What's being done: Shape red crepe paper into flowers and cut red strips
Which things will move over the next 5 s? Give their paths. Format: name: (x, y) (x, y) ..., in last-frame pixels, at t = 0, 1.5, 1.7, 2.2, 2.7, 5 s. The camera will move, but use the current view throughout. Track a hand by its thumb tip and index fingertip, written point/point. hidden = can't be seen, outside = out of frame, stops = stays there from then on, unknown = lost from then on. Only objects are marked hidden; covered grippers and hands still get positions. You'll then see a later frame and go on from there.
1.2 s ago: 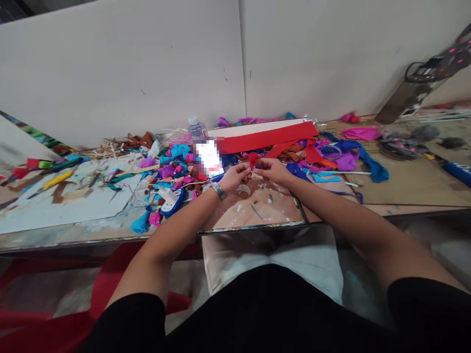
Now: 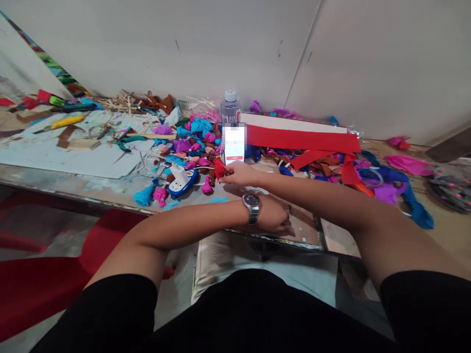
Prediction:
red crepe paper flower: (220, 170) (203, 175) stops
long red crepe paper sheet: (300, 139) (298, 140) (298, 142) (304, 132) (299, 163) (299, 178)
left hand: (293, 233)/(278, 228) (337, 259)/(306, 244) (343, 278)/(314, 259) (299, 187)/(287, 194) (296, 153)/(298, 156) (279, 171)/(290, 154)
right hand: (219, 182)/(226, 183) (283, 151)/(283, 135) (283, 152)/(284, 125) (306, 138)/(300, 125) (296, 163)/(287, 159) (335, 215)/(330, 213)

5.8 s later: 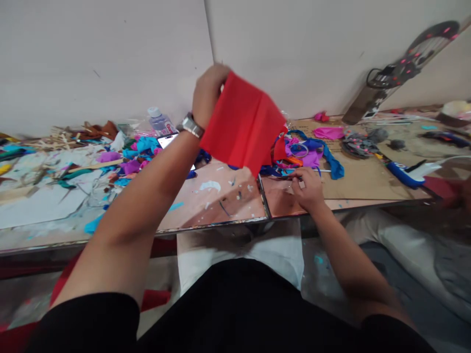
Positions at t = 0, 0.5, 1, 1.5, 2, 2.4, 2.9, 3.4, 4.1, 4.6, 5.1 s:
long red crepe paper sheet: (244, 123) (257, 101) (228, 162) (232, 162) stops
small pink-handled scissors: (293, 177) (294, 178) (295, 179) (288, 191) (266, 155) (254, 136) (271, 154) (256, 239) (252, 237) (250, 236) (249, 240)
left hand: (232, 83)/(230, 90) (236, 83)/(232, 89) (221, 143)/(216, 142) (224, 171)/(220, 156) (227, 203)/(225, 187) (229, 208)/(229, 193) (236, 211)/(233, 194) (237, 215)/(234, 197) (232, 213)/(234, 202) (231, 208)/(234, 203) (230, 205)/(234, 201)
right hand: (295, 178)/(290, 177) (300, 177)/(297, 174) (291, 179)/(290, 173) (276, 191)/(275, 189) unknown

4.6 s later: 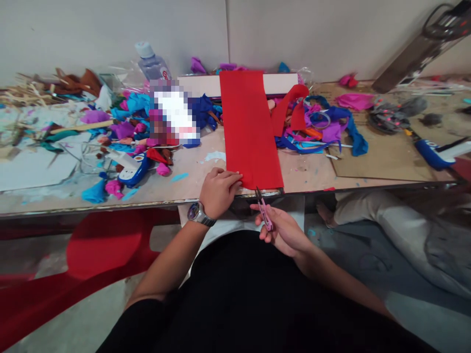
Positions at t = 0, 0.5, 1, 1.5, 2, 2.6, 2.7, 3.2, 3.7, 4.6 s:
left hand: (240, 182)/(242, 177) (240, 178)/(244, 174) (249, 190)/(248, 179) (245, 191)/(249, 183) (238, 191)/(248, 184) stops

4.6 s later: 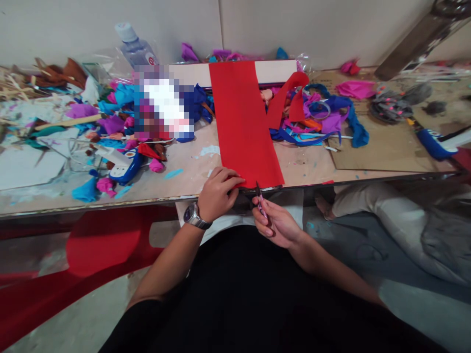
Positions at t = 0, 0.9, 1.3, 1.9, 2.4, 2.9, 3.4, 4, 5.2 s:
left hand: (235, 185)/(245, 182) (236, 188)/(246, 185) (236, 188)/(246, 185) (237, 191)/(247, 188) (237, 193)/(246, 190) stops

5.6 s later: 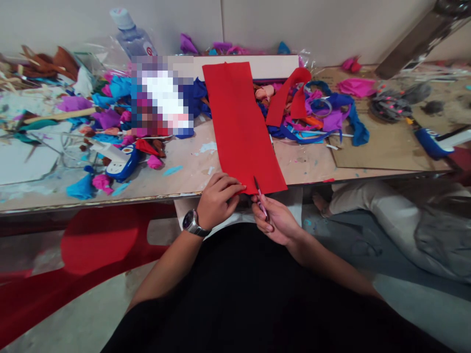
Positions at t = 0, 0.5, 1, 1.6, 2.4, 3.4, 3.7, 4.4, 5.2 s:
long red crepe paper sheet: (239, 126) (239, 128) (238, 131) (238, 131) (238, 131) (238, 131) (237, 133) (236, 136) (236, 138)
left hand: (237, 193)/(246, 189) (237, 194)/(247, 190) (238, 198)/(248, 193) (237, 198)/(248, 194) (238, 199)/(248, 195) (238, 199)/(248, 195) (239, 200)/(249, 197) (239, 204)/(249, 201) (238, 199)/(248, 189)
right hand: (258, 193)/(255, 202) (259, 194)/(255, 202) (261, 192)/(263, 209) (261, 192)/(264, 212) (260, 193)/(264, 214) (260, 193)/(264, 214) (261, 193)/(264, 213) (260, 192)/(261, 206) (259, 195)/(261, 208)

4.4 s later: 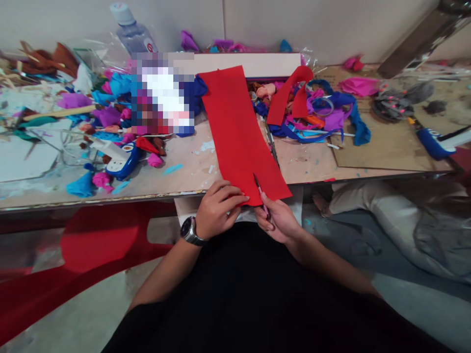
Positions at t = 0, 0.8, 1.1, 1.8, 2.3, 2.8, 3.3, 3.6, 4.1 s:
left hand: (240, 203)/(250, 200) (238, 198)/(249, 188) (242, 202)/(250, 192) (245, 206)/(250, 195) (237, 201)/(248, 189) (242, 205)/(247, 191) (233, 197)/(244, 186) (238, 204)/(244, 187) (238, 201)/(248, 191)
right hand: (261, 191)/(262, 205) (260, 194)/(262, 206) (261, 193)/(260, 205) (260, 192)/(258, 205) (260, 192)/(260, 205) (260, 192)/(260, 204) (262, 195)/(259, 205) (261, 194)/(255, 199) (259, 192)/(255, 186)

